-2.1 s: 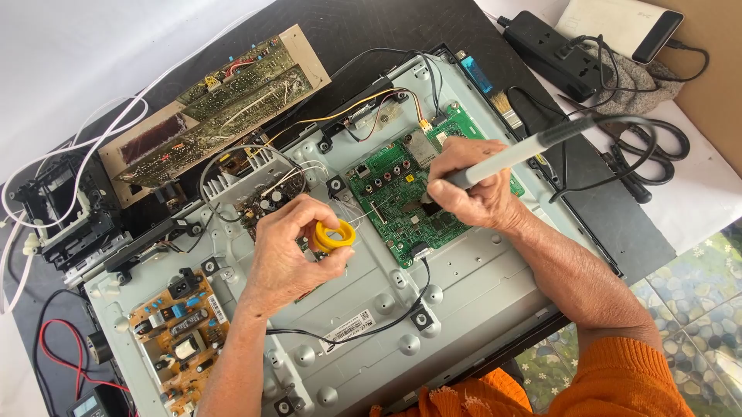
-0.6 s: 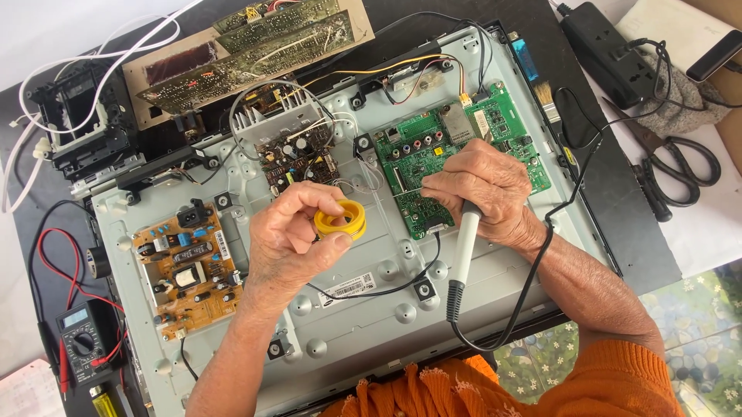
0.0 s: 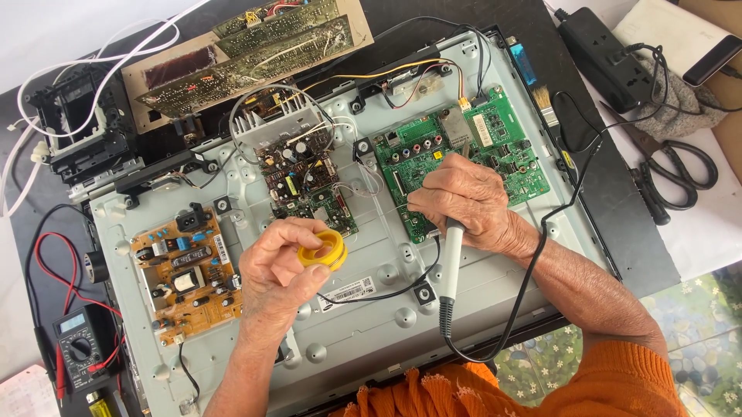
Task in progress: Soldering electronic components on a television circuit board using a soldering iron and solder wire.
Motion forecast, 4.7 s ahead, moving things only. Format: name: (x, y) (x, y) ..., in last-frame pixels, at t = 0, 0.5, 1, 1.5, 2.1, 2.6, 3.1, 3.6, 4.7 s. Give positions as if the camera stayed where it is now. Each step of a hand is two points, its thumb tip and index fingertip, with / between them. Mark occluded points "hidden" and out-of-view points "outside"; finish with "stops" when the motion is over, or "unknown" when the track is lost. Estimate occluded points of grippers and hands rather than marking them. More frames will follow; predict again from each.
grey soldering iron: (453, 243) (511, 208) (508, 157) (525, 160) (533, 157) (509, 139) (506, 207) (481, 237) (453, 224)
yellow solder wire spool: (322, 250) (312, 244) (327, 235) (362, 261) (381, 258) (385, 261) (384, 259) (377, 266) (375, 268)
left hand: (329, 266)/(315, 247) (326, 260)/(309, 245) (342, 253)/(327, 239) (380, 273)/(362, 269) (392, 269)/(381, 267) (391, 268)/(381, 269) (389, 263)/(383, 264) (388, 276)/(375, 270) (385, 274)/(373, 270)
right hand: (410, 202)/(410, 203) (477, 196)/(458, 152) (442, 165)/(446, 133) (476, 164)/(462, 142) (470, 173)/(469, 156) (464, 157)/(462, 161) (448, 197)/(446, 183) (426, 212)/(425, 214) (429, 194)/(412, 202)

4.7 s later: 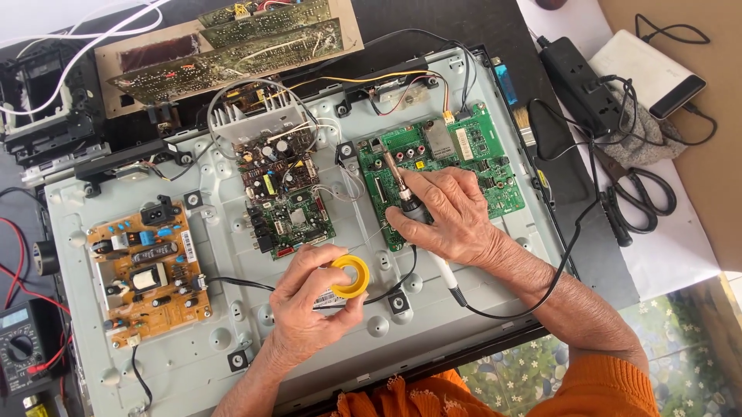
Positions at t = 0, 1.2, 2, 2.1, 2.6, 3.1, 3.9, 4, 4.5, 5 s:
grey soldering iron: (429, 235) (511, 181) (489, 191) (489, 190) (488, 189) (488, 191) (442, 265) (441, 265) (475, 254) (512, 198)
yellow solder wire spool: (348, 276) (344, 270) (344, 263) (342, 260) (336, 249) (334, 245) (342, 272) (343, 272) (333, 260) (336, 257)
left hand: (358, 283)/(345, 278) (355, 281)/(343, 273) (355, 278)/(340, 252) (355, 275)/(339, 250) (353, 261)/(333, 239) (347, 256)/(327, 237) (350, 291)/(336, 259) (350, 293)/(336, 260) (340, 277)/(327, 250) (348, 271)/(333, 249)
right hand: (407, 204)/(390, 211) (448, 190)/(450, 176) (438, 210)/(442, 192) (437, 208)/(442, 192) (433, 201)/(439, 188) (434, 199)/(441, 188) (406, 242)/(412, 232) (406, 241)/(412, 231) (430, 243)/(434, 213) (468, 214)/(453, 212)

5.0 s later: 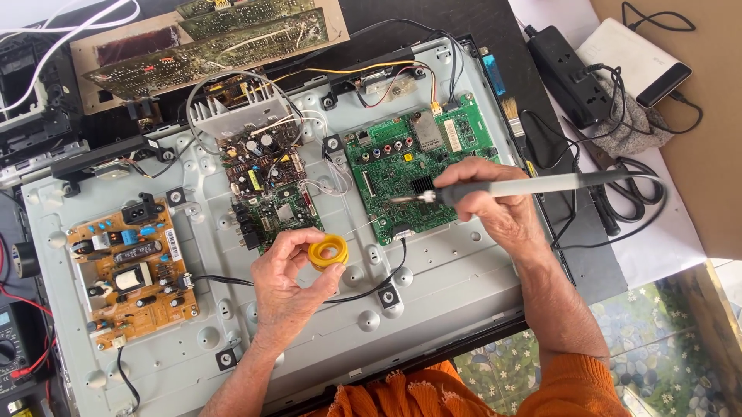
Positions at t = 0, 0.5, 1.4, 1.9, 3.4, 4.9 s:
grey soldering iron: (504, 188) (490, 177) (481, 180) stops
right hand: (460, 205)/(445, 203) (442, 192)/(436, 182) (434, 195)/(430, 186) stops

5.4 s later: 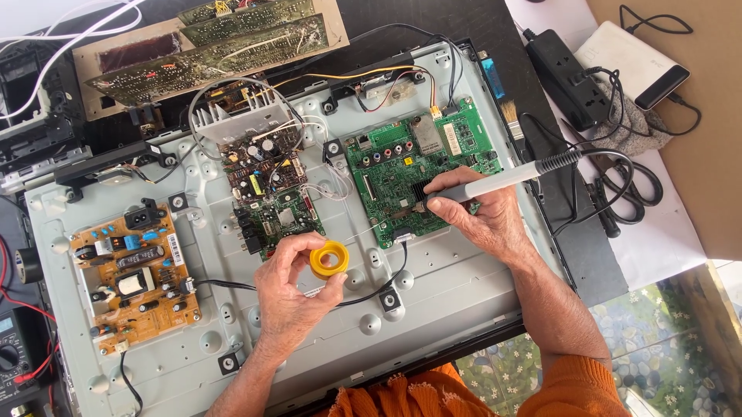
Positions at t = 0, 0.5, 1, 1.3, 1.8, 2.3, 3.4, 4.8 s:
grey soldering iron: (480, 186) (480, 186) (480, 187) (480, 187) (480, 186) (480, 186) (528, 182) (458, 261)
yellow solder wire spool: (329, 258) (328, 259) (328, 260) (328, 260) (329, 258) (329, 259) (225, 335) (250, 313)
left hand: (340, 273)/(323, 247) (340, 276)/(323, 250) (339, 277)/(324, 251) (340, 276)/(323, 250) (341, 275)/(324, 249) (341, 275)/(324, 249) (244, 363)/(219, 325) (268, 316)/(237, 301)
right hand: (432, 203)/(427, 192) (432, 202)/(428, 191) (433, 202)/(429, 191) (432, 202)/(427, 189) (432, 203)/(428, 191) (432, 203)/(427, 191) (474, 182)/(470, 158) (437, 271)/(419, 242)

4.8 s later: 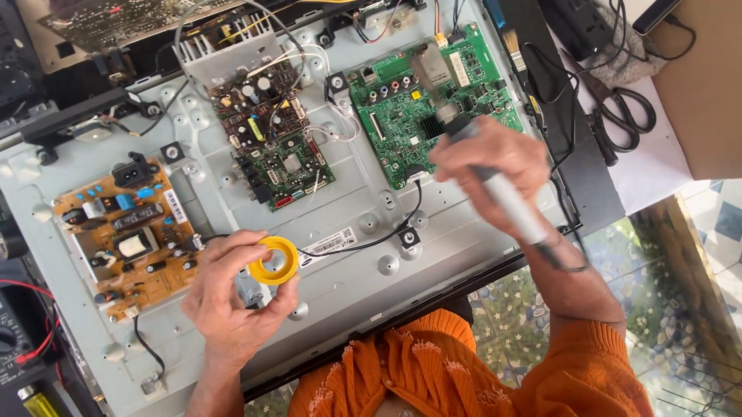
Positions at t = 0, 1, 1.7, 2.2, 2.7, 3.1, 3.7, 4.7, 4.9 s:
grey soldering iron: (493, 182) (365, 220) (468, 61) (484, 34) (481, 40) (502, 24) (483, 26) stops
yellow solder wire spool: (272, 261) (266, 261) (249, 200) (300, 155) (319, 154) (347, 135) (335, 140) (344, 144) (342, 143)
left hand: (291, 263)/(258, 249) (286, 278)/(257, 246) (264, 214)/(242, 183) (310, 168)/(299, 142) (325, 168)/(321, 143) (354, 150)/(350, 120) (345, 156)/(336, 122) (353, 157)/(344, 130) (352, 155)/(342, 128)
right hand: (471, 194)/(449, 168) (331, 202)/(325, 218) (404, 79)/(401, 44) (432, 46)/(417, 34) (426, 48)/(424, 55) (458, 37)/(453, 52) (442, 37)/(438, 58) (439, 38)/(436, 56) (436, 40)/(434, 53)

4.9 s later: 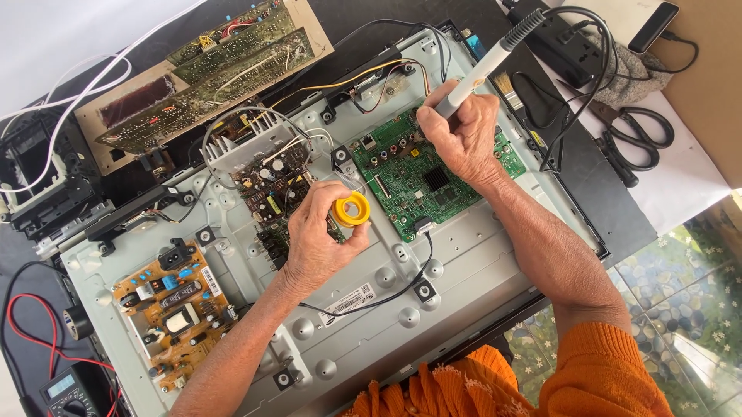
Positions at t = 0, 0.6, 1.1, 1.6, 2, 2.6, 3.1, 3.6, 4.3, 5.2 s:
left hand: (362, 216)/(349, 197) (363, 219)/(352, 196) (363, 217)/(352, 197) (365, 216)/(351, 198) (363, 216)/(350, 198) (364, 216)/(351, 197) (366, 217)/(352, 198) (367, 219)/(355, 192) (366, 222)/(342, 177) (368, 219)/(347, 180)

